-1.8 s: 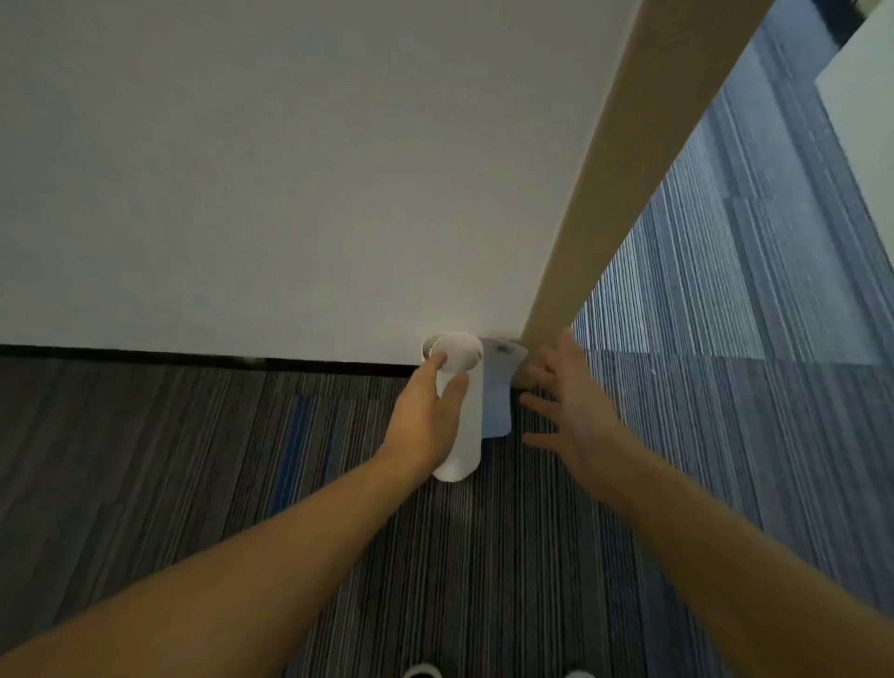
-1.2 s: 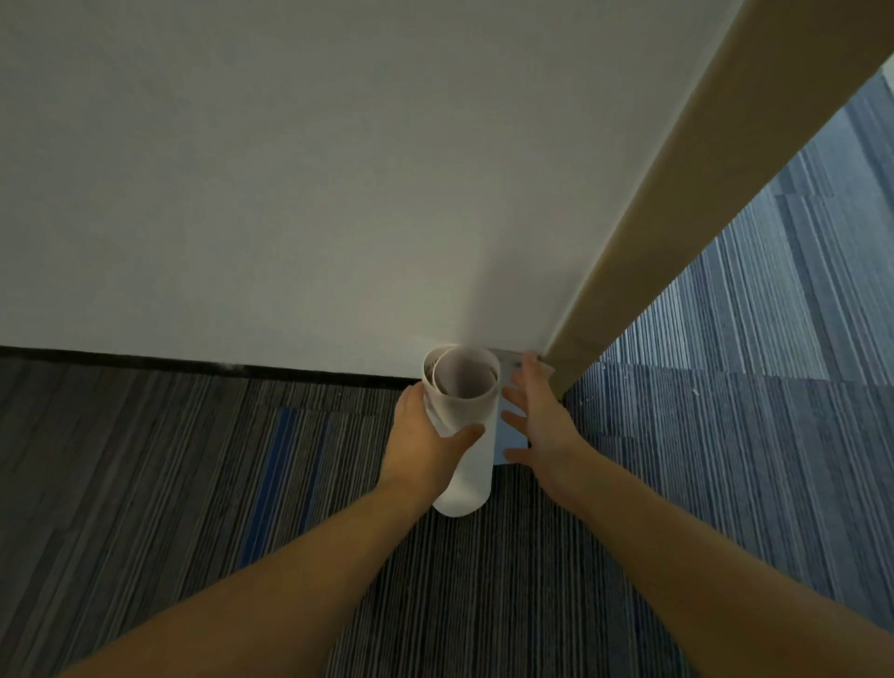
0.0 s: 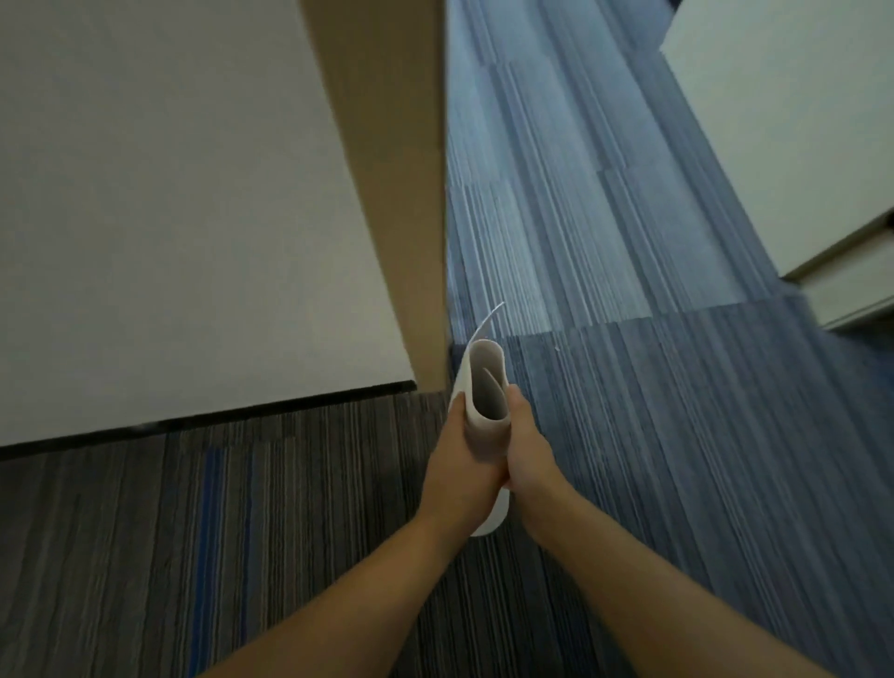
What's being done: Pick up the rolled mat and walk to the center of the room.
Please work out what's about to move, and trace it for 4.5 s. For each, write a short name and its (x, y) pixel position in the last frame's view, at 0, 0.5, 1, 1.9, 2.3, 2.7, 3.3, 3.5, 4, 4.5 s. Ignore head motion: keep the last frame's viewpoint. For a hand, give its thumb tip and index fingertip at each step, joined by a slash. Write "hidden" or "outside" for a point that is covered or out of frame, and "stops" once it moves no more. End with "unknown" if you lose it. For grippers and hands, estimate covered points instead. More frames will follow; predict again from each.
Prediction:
white rectangular mat: (486, 426) (706, 269) (750, 79) outside outside outside outside (571, 21) (671, 51) (645, 111)
left hand: (524, 427)/(507, 384) (760, 298)/(736, 224) (780, 97)/(767, 30) outside outside outside outside/(491, 16) outside/(560, 48) (648, 34)/(677, 61) (630, 108)/(655, 130)
right hand: (508, 388)/(473, 401) (746, 216)/(686, 237) (795, 25)/(734, 57) outside outside outside outside outside/(563, 25) (661, 45)/(677, 56) (641, 107)/(661, 103)

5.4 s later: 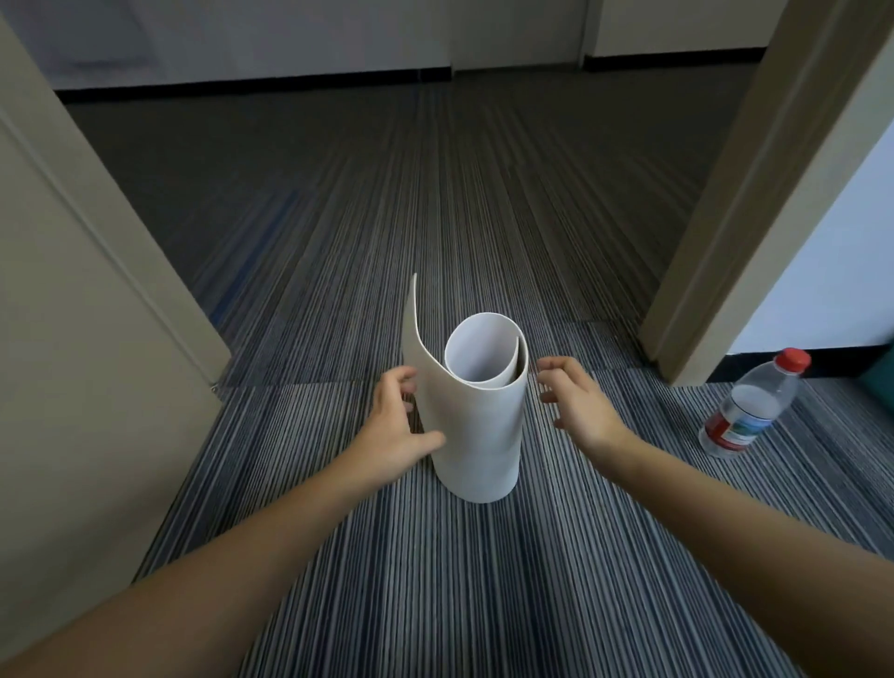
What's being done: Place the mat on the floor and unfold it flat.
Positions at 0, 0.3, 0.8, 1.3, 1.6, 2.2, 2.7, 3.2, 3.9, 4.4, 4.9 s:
white rectangular mat: (475, 408) (474, 410) (474, 410) (476, 410) (476, 410) (453, 434) (443, 425) (444, 423) (439, 423) (421, 431) (426, 442)
left hand: (443, 433)/(415, 370) (393, 397)/(374, 360) (427, 367)/(419, 323) (429, 372)/(431, 348) (433, 369)/(433, 355) (423, 289)/(426, 287) (435, 481)/(413, 437) (496, 477)/(473, 429) (484, 488)/(468, 424) (450, 502)/(450, 442) (437, 489)/(442, 475)
right hand: (542, 370)/(530, 364) (566, 347)/(554, 342) (549, 338)/(538, 312) (516, 366)/(499, 335) (515, 417)/(509, 356) (523, 299)/(536, 270) (519, 444)/(534, 395) (524, 468)/(534, 405) (513, 416)/(515, 433) (481, 412)/(502, 409) (460, 432)/(464, 423)

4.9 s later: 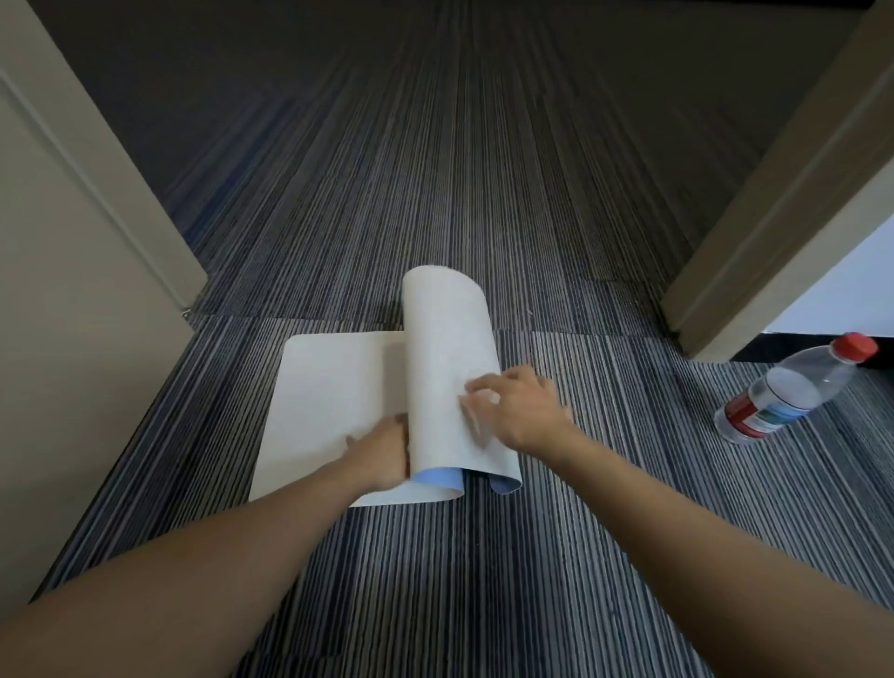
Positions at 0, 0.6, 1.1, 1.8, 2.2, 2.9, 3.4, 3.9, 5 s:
white rectangular mat: (419, 398) (379, 388) (393, 406) (455, 418) (460, 411) (468, 432) (472, 433) (470, 436) (463, 434)
left hand: (427, 451)/(434, 435) (442, 448)/(423, 397) (478, 432)/(468, 378) (644, 487)/(637, 448) (519, 429)/(524, 382) (469, 468)/(464, 415) (466, 497)/(447, 434) (468, 506)/(448, 440) (456, 467)/(434, 421)
right hand: (461, 392)/(466, 382) (437, 445)/(478, 422) (475, 408)/(498, 391) (628, 443)/(636, 430) (515, 397)/(519, 372) (477, 480)/(485, 448) (498, 490)/(516, 436) (503, 494)/(519, 443) (499, 469)/(522, 427)

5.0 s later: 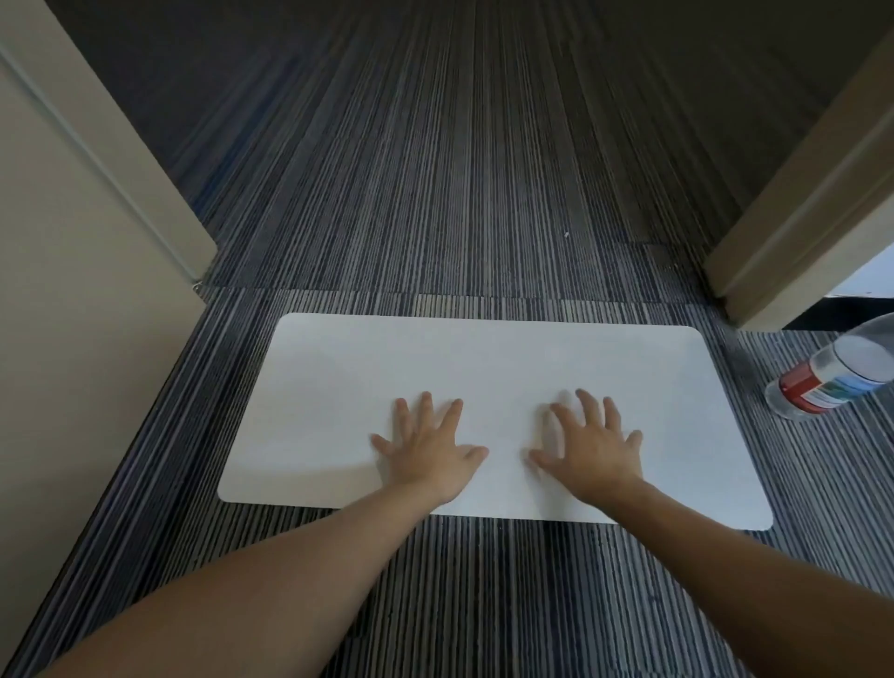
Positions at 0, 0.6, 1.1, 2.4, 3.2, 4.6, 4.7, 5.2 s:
left hand: (483, 445)/(458, 397) (358, 382)/(314, 332) (345, 386)/(311, 310) (388, 349)/(394, 324) (516, 364)/(511, 327) (705, 404)/(664, 336) (708, 403)/(666, 335) (731, 471)/(702, 420)
right hand: (529, 448)/(553, 403) (353, 375)/(361, 337) (321, 373)/(316, 319) (445, 358)/(451, 321) (546, 362)/(547, 328) (674, 378)/(671, 345) (683, 388)/(674, 343) (701, 437)/(703, 408)

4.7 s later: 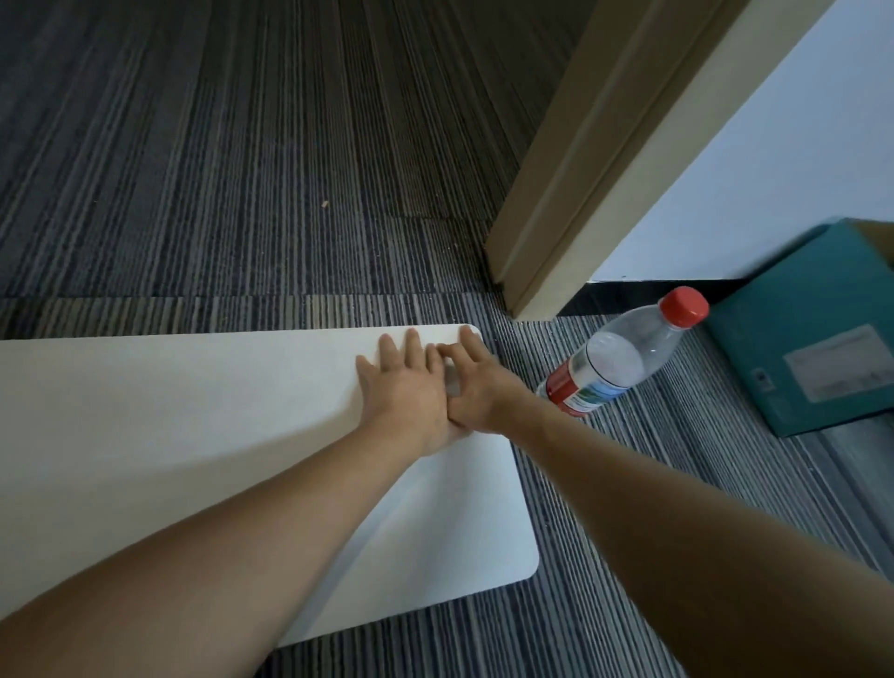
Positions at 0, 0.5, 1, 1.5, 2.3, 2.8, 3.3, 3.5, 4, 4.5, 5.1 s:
left hand: (476, 418)/(433, 334) (492, 507)/(464, 444) (500, 585)/(460, 465) (467, 617)/(432, 496) (216, 668)/(207, 539) outside/(83, 584) outside outside outside outside (89, 644)/(91, 501)
right hand: (449, 401)/(444, 343) (462, 468)/(472, 423) (484, 573)/(496, 474) (468, 614)/(481, 503) (250, 656)/(231, 557) (228, 654)/(235, 552) (208, 666)/(229, 560) (212, 670)/(224, 568) outside outside (366, 643)/(384, 538)

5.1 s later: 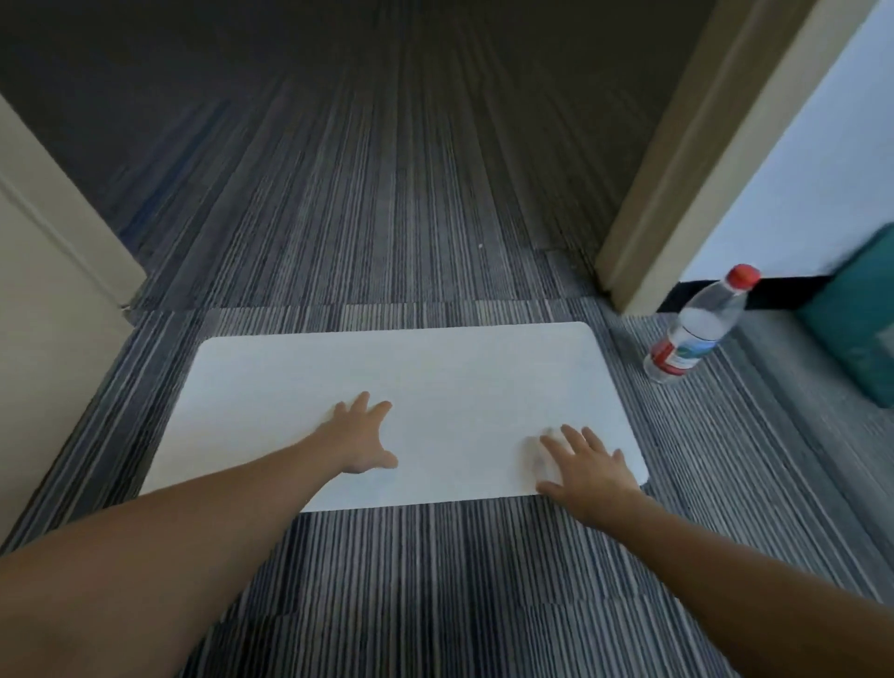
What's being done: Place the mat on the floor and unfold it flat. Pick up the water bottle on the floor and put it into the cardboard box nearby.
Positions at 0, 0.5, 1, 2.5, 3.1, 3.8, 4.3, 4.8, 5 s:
water bottle with red cap: (697, 327) (697, 327) (697, 327) (697, 327) (691, 328) (672, 325) (693, 283) (862, 235) outside
left hand: (397, 460)/(386, 397) (451, 451)/(437, 394) (530, 447)/(517, 389) (716, 355)/(689, 295) (709, 317)/(689, 273) (697, 312)/(689, 268) (728, 264)/(721, 223) outside outside
right hand: (539, 479)/(543, 429) (569, 476)/(578, 429) (573, 454)/(586, 408) (722, 329)/(747, 311) (727, 296)/(746, 276) (707, 293)/(729, 266) (746, 231)/(778, 197) outside outside

